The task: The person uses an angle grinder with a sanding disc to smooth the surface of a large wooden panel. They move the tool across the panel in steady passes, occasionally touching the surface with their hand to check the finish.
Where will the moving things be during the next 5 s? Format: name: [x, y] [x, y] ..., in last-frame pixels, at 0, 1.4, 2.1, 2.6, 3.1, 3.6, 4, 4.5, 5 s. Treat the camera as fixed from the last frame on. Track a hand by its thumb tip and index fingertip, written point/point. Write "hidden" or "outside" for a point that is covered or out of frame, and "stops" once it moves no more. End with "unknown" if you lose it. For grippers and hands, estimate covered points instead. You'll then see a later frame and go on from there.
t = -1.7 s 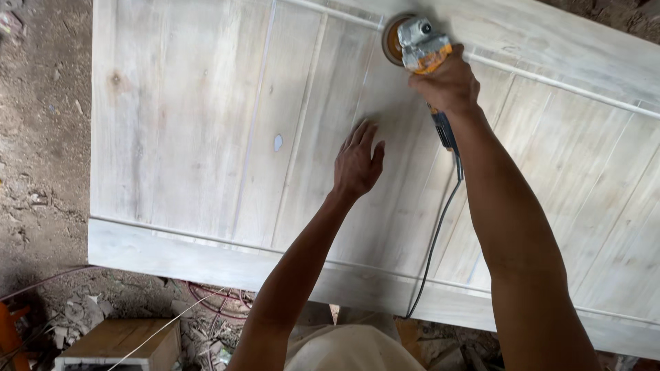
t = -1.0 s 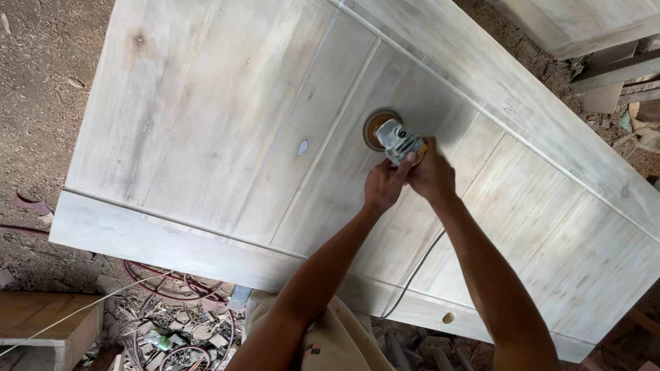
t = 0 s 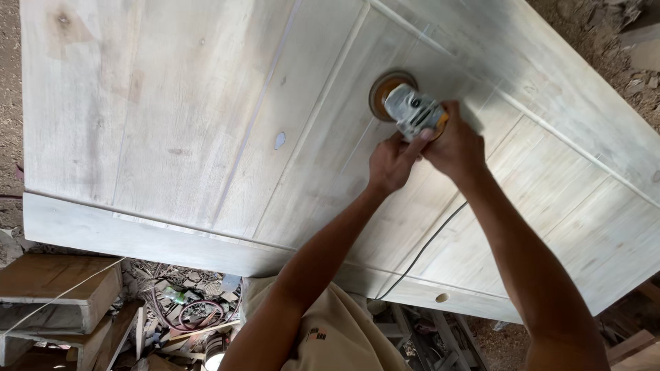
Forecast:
orange and black angle grinder: [425, 122] [366, 204] [406, 63] [528, 116] [441, 53] [530, 98] [529, 142] [443, 112] [344, 182]
left hand: [428, 135]/[417, 147] [356, 220]/[350, 228] [416, 16]/[386, 59] [545, 85]/[505, 107] [447, 14]/[406, 51] [545, 59]/[496, 99] [546, 121]/[503, 138] [442, 90]/[422, 103] [333, 197]/[340, 194]
right hand: [411, 148]/[440, 112] [361, 214]/[375, 191] [396, 74]/[396, 66] [525, 127]/[512, 123] [423, 68]/[416, 69] [523, 109]/[512, 107] [526, 149]/[509, 146] [430, 132]/[424, 128] [329, 200]/[342, 167]

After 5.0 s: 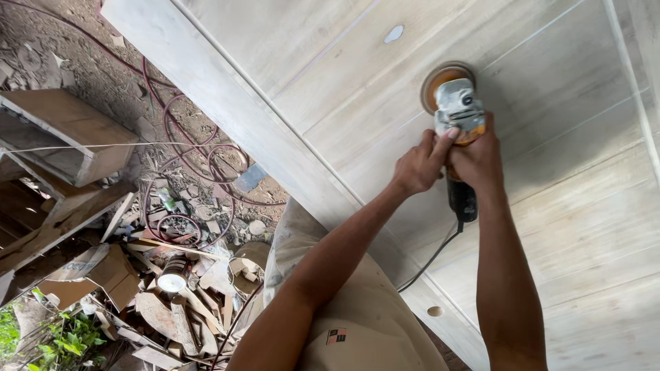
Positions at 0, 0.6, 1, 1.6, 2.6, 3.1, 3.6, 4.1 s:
orange and black angle grinder: [463, 132] [418, 157] [382, 162] [448, 182] [443, 181] [494, 137] [385, 166] [363, 172]
left hand: [450, 135]/[439, 147] [405, 163]/[402, 170] [369, 170]/[375, 187] [442, 184]/[430, 189] [431, 181]/[433, 192] [487, 130]/[476, 148] [366, 171]/[377, 180] [347, 177]/[357, 182]
right hand: [438, 139]/[470, 117] [403, 175]/[426, 142] [372, 177]/[393, 152] [435, 186]/[436, 177] [432, 196]/[445, 169] [477, 142]/[478, 131] [372, 177]/[392, 155] [351, 183]/[365, 164]

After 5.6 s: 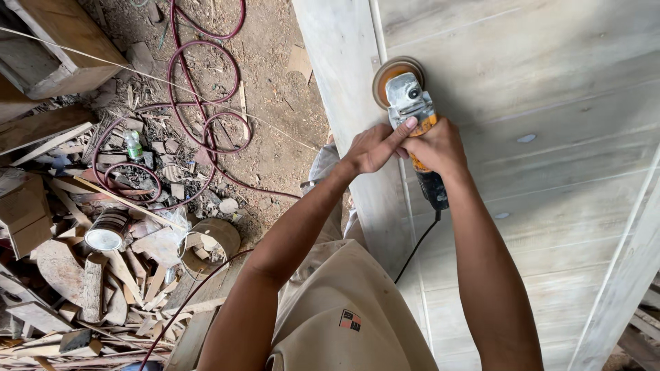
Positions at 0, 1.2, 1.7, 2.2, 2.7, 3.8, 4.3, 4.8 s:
orange and black angle grinder: [417, 128] [567, 62] [618, 52] outside outside outside [635, 1] outside
left hand: [413, 120]/[403, 152] [587, 32]/[530, 82] [655, 20]/[575, 67] outside outside outside outside outside
right hand: [401, 138]/[409, 138] [547, 62]/[549, 65] [598, 49]/[601, 46] outside outside outside [606, 4]/outside outside

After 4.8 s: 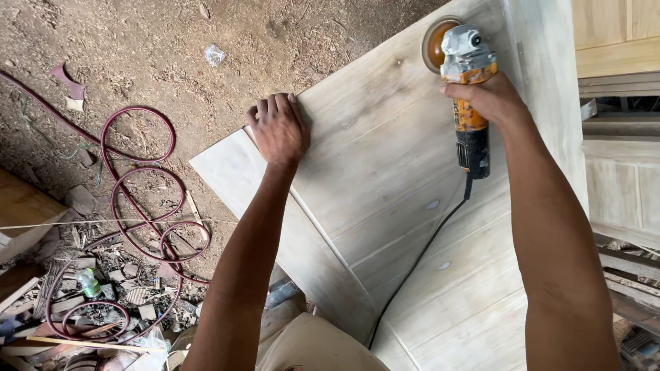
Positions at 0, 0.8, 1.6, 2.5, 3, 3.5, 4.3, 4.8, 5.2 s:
orange and black angle grinder: [469, 93] [475, 79] [416, 113] [540, 49] [461, 62] [298, 135] [502, 41] [395, 110] [308, 230]
left hand: [292, 96]/[285, 107] [289, 94]/[284, 104] [273, 98]/[265, 93] [280, 95]/[275, 101] [275, 98]/[270, 104] [273, 158]/[285, 156] [518, 4]/[475, 47] [389, 101]/[373, 93] [293, 231]/[304, 223]
right hand: [440, 93]/[447, 83] [452, 81]/[458, 68] [397, 124]/[407, 106] [517, 38]/[523, 31] [437, 64]/[444, 43] [296, 151]/[304, 135] [496, 33]/[492, 38] [387, 110]/[390, 102] [294, 237]/[319, 211]

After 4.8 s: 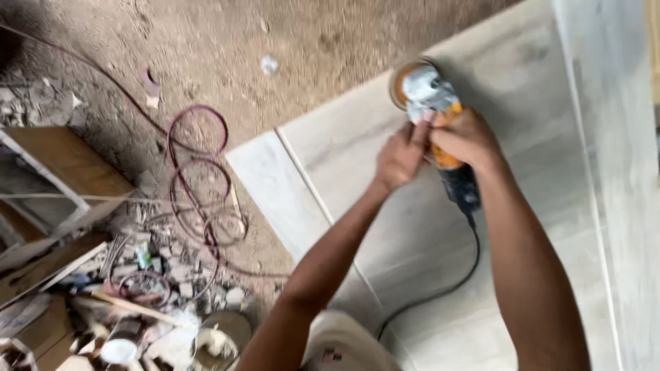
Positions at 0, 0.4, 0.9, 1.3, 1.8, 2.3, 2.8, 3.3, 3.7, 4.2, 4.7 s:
orange and black angle grinder: [440, 130] [337, 236] [385, 360] outside outside outside outside [427, 364] [451, 368] [445, 370] outside
left hand: [433, 119]/[420, 111] [323, 232]/[335, 229] [385, 357]/[368, 351] outside outside outside outside [427, 370]/[415, 370] outside outside outside
right hand: [432, 128]/[437, 122] [323, 240]/[351, 220] [368, 357]/[410, 350] outside outside outside outside [414, 366]/[435, 355] [437, 369]/[450, 362] [431, 370]/[446, 362] outside/[440, 365]

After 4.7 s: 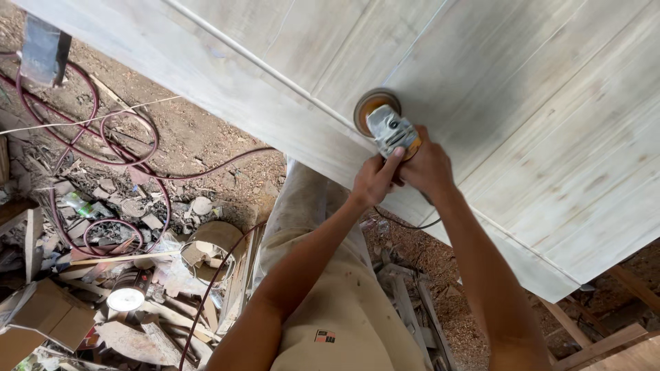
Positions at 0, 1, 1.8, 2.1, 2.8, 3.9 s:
orange and black angle grinder: [401, 147] [593, 5] [469, 38] [403, 105] outside [415, 135]
left hand: [398, 151]/[400, 173] outside/[558, 55] [470, 40]/[461, 89] [403, 105]/[412, 133] outside/[590, 13] [389, 175]/[384, 168]
right hand: [392, 164]/[410, 133] [566, 14]/outside [453, 70]/[483, 19] [399, 124]/[416, 74] outside [399, 152]/[420, 118]

